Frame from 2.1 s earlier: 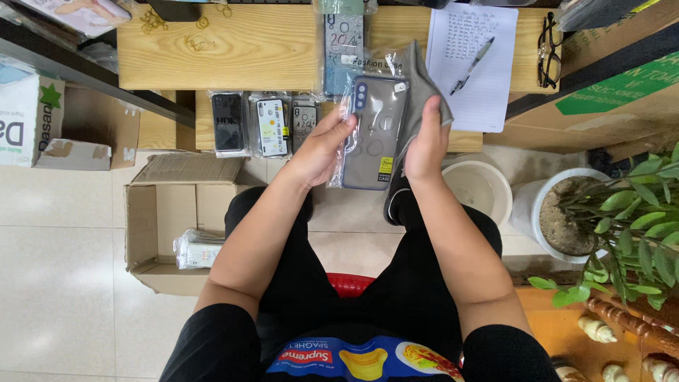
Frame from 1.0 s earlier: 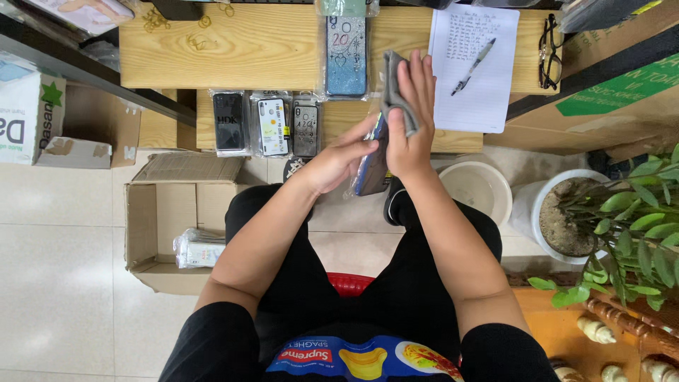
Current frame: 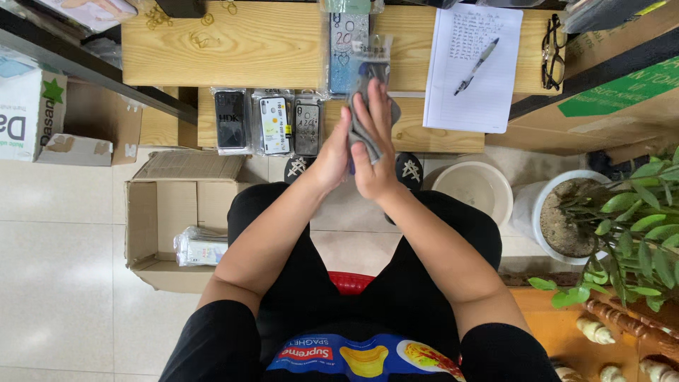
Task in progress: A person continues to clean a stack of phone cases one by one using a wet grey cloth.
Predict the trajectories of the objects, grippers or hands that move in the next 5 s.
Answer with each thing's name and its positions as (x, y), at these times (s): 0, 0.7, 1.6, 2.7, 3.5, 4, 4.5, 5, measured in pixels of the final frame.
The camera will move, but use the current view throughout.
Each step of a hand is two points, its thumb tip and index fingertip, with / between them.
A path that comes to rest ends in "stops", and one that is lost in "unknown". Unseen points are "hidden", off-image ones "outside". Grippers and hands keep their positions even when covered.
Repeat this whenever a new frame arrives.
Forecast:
blue-edged phone case in plastic bag: (367, 106) (326, 93) (378, 144) (360, 103) (377, 140) (315, 98) (292, 90) (317, 91)
grey cloth: (369, 119) (354, 156) (399, 112) (365, 144) (400, 111) (326, 157) (317, 173) (322, 163)
left hand: (351, 108)/(383, 97) (299, 81)/(323, 53) (383, 137)/(376, 96) (354, 115)/(354, 78) (376, 128)/(385, 97) (290, 83)/(323, 70) (261, 64)/(304, 61) (302, 76)/(316, 58)
right hand: (358, 146)/(359, 97) (366, 172)/(335, 139) (412, 137)/(398, 88) (371, 172)/(360, 123) (415, 134)/(399, 84) (320, 192)/(316, 145) (309, 208)/(300, 165) (319, 200)/(310, 151)

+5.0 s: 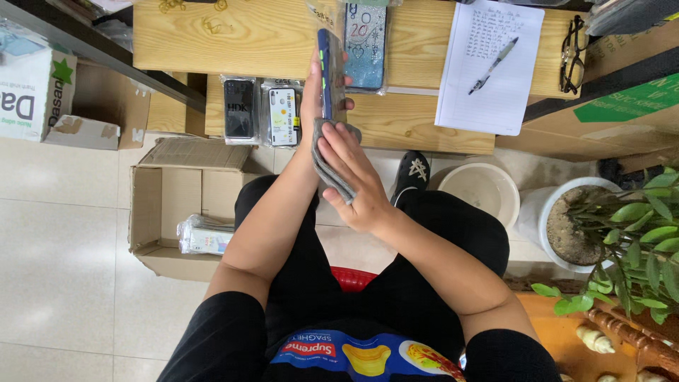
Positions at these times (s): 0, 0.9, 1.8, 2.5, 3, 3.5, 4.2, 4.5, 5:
blue-edged phone case in plastic bag: (330, 85) (389, 131) (368, 120) (368, 133) (373, 143) (368, 139) (366, 150) (369, 150) (361, 127)
grey cloth: (333, 159) (398, 124) (450, 106) (383, 123) (401, 112) (429, 114) (383, 117) (385, 113) (420, 106)
left hand: (316, 69)/(331, 51) (391, 131)/(397, 87) (359, 133)/(378, 89) (380, 140)/(394, 129) (375, 144)/(387, 130) (372, 132)/(380, 99) (376, 140)/(390, 127) (372, 142)/(383, 119) (366, 119)/(370, 62)
right hand: (328, 196)/(321, 147) (399, 159)/(398, 96) (462, 126)/(449, 78) (367, 164)/(355, 120) (402, 144)/(379, 113) (462, 98)/(440, 106) (372, 156)/(357, 117) (374, 153)/(358, 120) (462, 89)/(440, 111)

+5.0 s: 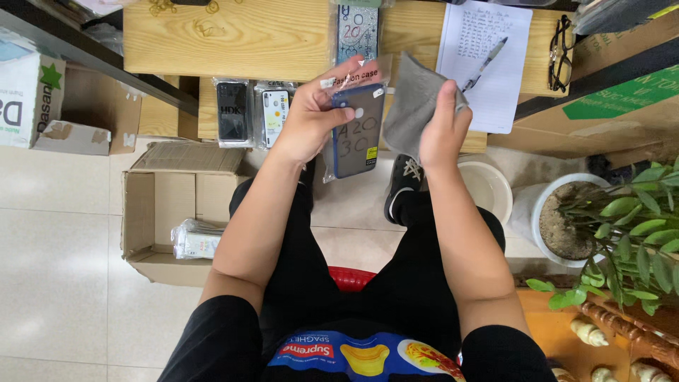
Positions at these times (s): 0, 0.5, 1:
blue-edged phone case in plastic bag: (355, 127) (363, 147) (364, 148)
grey cloth: (414, 106) (378, 106) (378, 102)
left hand: (360, 119)/(363, 63) (372, 139)/(383, 114) (368, 138)/(379, 118)
right hand: (454, 89)/(433, 110) (374, 140)/(359, 109) (378, 140)/(358, 109)

